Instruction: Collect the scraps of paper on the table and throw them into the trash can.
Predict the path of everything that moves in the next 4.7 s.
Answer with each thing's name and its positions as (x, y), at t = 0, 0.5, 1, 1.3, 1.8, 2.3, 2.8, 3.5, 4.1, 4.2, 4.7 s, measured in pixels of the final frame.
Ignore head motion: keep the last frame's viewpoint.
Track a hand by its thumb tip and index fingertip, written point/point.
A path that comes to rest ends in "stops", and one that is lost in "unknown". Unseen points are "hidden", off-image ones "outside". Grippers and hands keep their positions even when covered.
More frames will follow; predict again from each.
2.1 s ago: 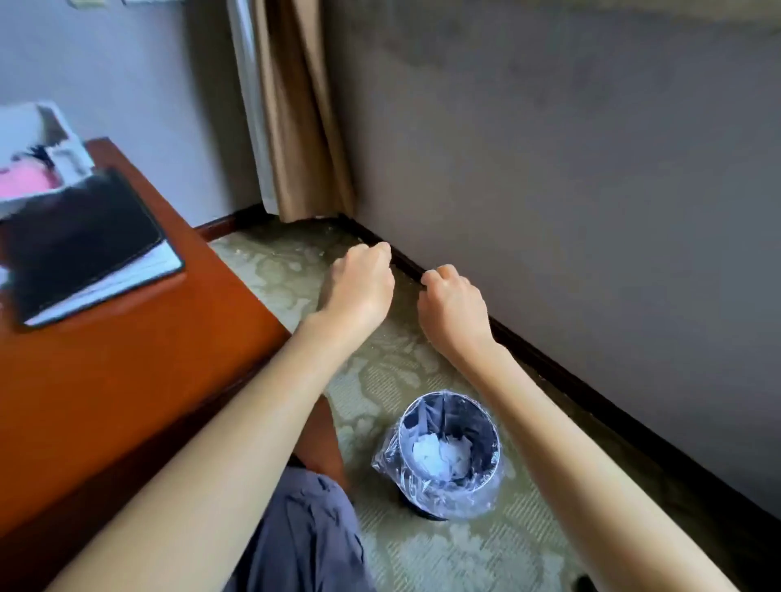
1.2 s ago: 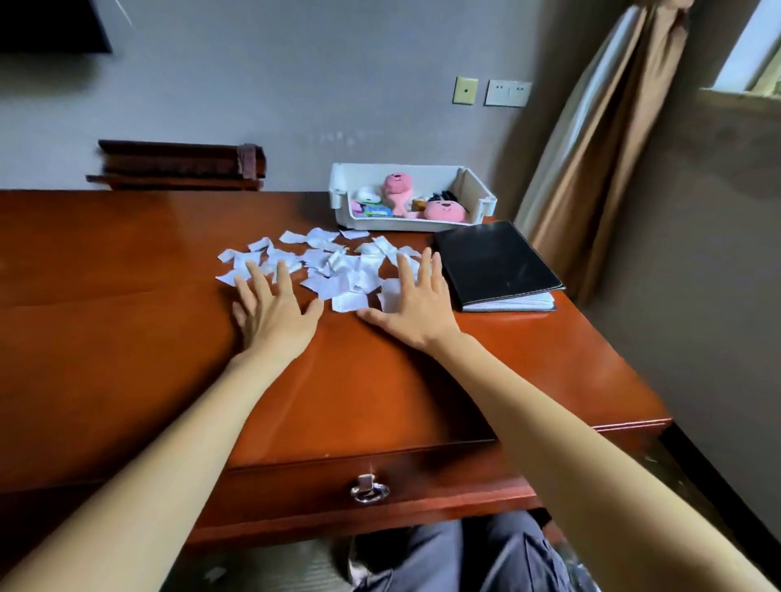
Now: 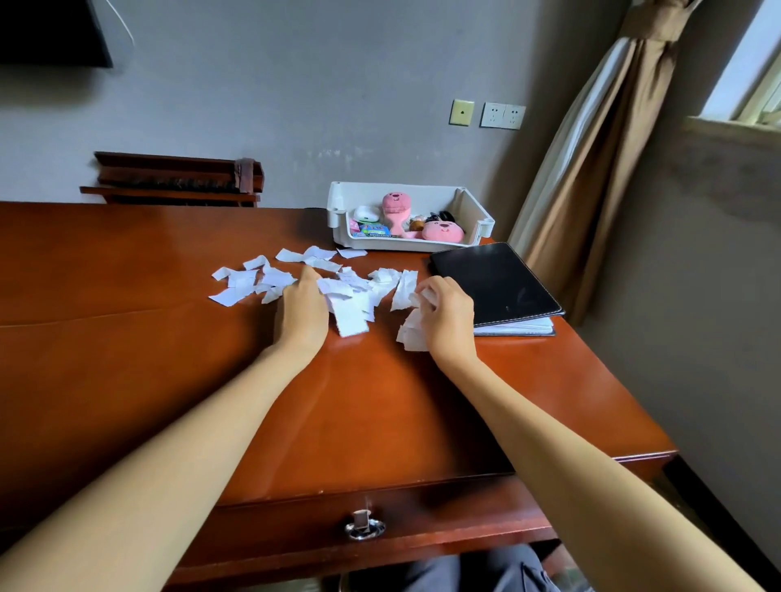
bunch of white paper scraps: (334, 297) (332, 307) (357, 314) (362, 310) (377, 275) (692, 376) (776, 570) outside outside outside hidden
bunch of white paper scraps: (416, 321) (420, 328) (414, 328) (425, 324) (454, 307) (739, 391) outside outside outside outside hidden
left hand: (314, 289)/(309, 272) (309, 284)/(317, 280) (373, 323)/(353, 303) (368, 313)/(355, 299) (380, 268)/(377, 256) (679, 361)/(693, 359) (760, 556)/(768, 560) outside outside outside (686, 523)/(685, 525)
right hand: (432, 299)/(422, 295) (424, 317)/(419, 311) (404, 325)/(414, 316) (427, 319)/(425, 316) (461, 293)/(457, 283) (742, 372)/(732, 359) outside outside outside outside (772, 589)/(759, 584)

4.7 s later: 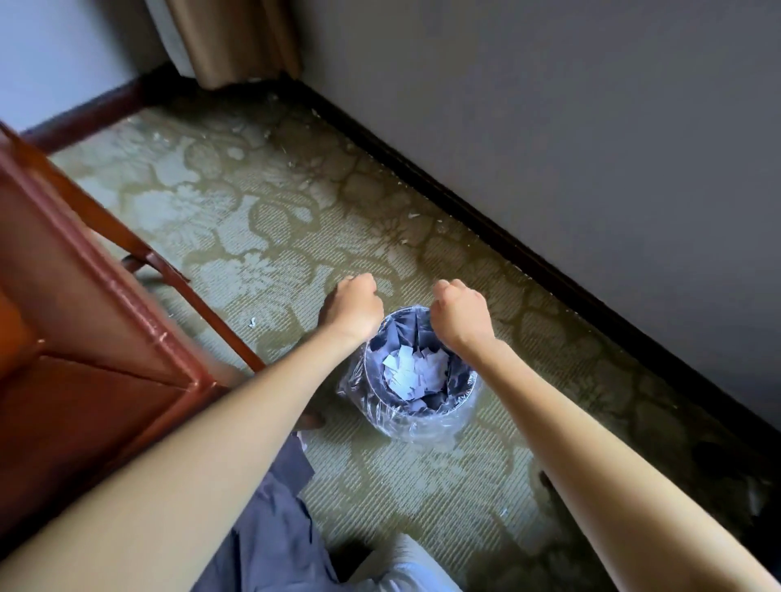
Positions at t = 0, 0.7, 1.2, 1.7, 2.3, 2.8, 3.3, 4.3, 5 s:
bunch of white paper scraps: outside outside outside outside outside outside outside outside (419, 290)
bunch of white paper scraps: outside outside outside outside outside outside outside outside (463, 285)
right hand: (444, 298)/(441, 295) outside unknown

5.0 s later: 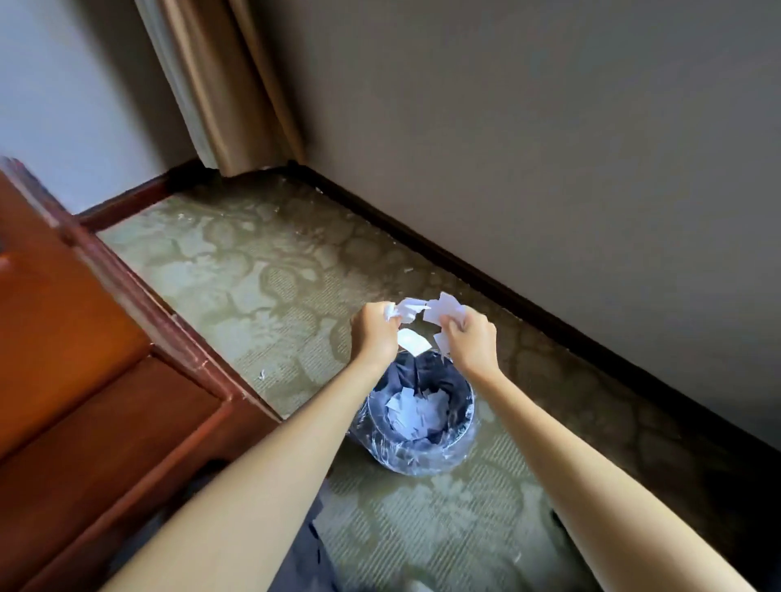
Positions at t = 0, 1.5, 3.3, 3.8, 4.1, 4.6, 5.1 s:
bunch of white paper scraps: (409, 322) (407, 394) hidden hidden hidden hidden hidden
bunch of white paper scraps: (445, 316) (420, 394) hidden hidden hidden hidden hidden
left hand: (390, 321)/(395, 330) (378, 380)/(382, 358) outside outside unknown
right hand: (453, 318)/(449, 331) (423, 377)/(431, 368) outside outside outside outside outside

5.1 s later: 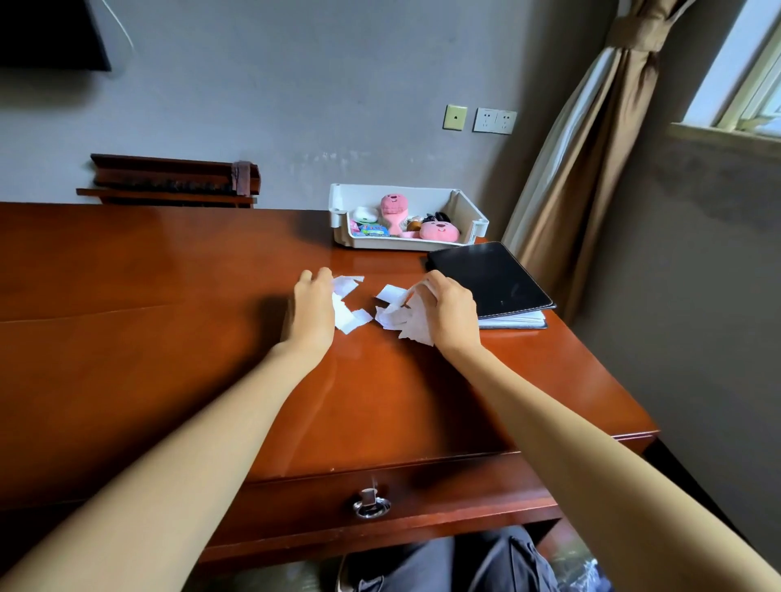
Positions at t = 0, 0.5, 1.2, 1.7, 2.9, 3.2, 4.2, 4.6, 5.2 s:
bunch of white paper scraps: (347, 305) (420, 250) outside (702, 584) outside hidden hidden hidden hidden
bunch of white paper scraps: (410, 315) (489, 264) outside outside outside hidden hidden hidden hidden
small bunch of white paper scraps: hidden (407, 321) (407, 321) (407, 321) (407, 321) (407, 321) (407, 321) (375, 302) (374, 304)
white paper scrap: hidden (424, 355) (424, 355) (424, 355) (424, 355) (424, 355) (424, 355) (380, 290) (388, 302)
left hand: (317, 292)/(323, 282) (392, 231)/(389, 222) (755, 456)/(760, 477) (679, 562)/(669, 565) (643, 563)/(656, 548) (714, 475)/(706, 473) unknown
right hand: (426, 287)/(424, 291) (512, 249)/(501, 258) outside outside outside (767, 541)/(756, 533) (394, 339)/(399, 300) (383, 313)/(378, 283) (383, 315)/(388, 291)

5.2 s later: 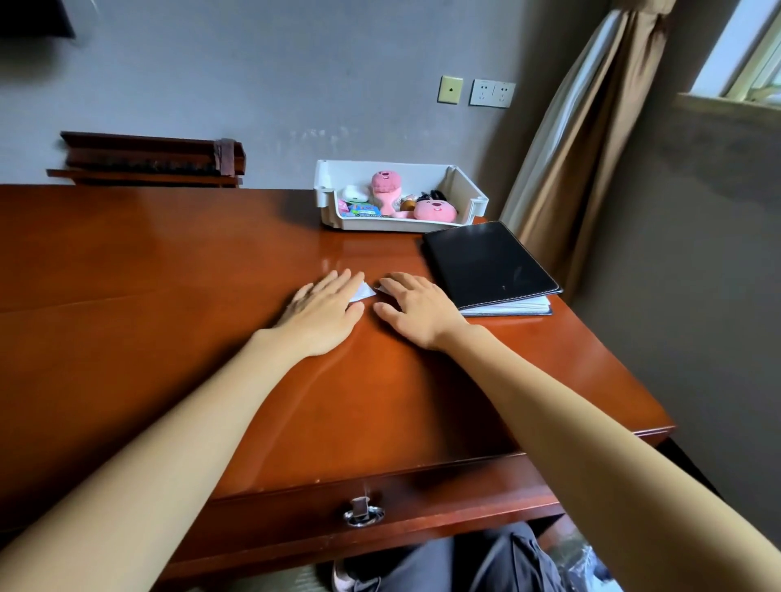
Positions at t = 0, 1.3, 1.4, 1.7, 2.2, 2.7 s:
small bunch of white paper scraps: (362, 292) (495, 259) (570, 270) outside (780, 573) outside
white paper scrap: (379, 288) (555, 278) (629, 292) outside outside outside
left hand: (360, 297)/(361, 266) (475, 233)/(464, 266) (550, 240)/(533, 275) outside/(772, 381) (779, 541)/(749, 547) (655, 569)/(639, 574)
right hand: (375, 302)/(380, 276) (543, 274)/(568, 308) (615, 286)/(638, 320) outside outside outside

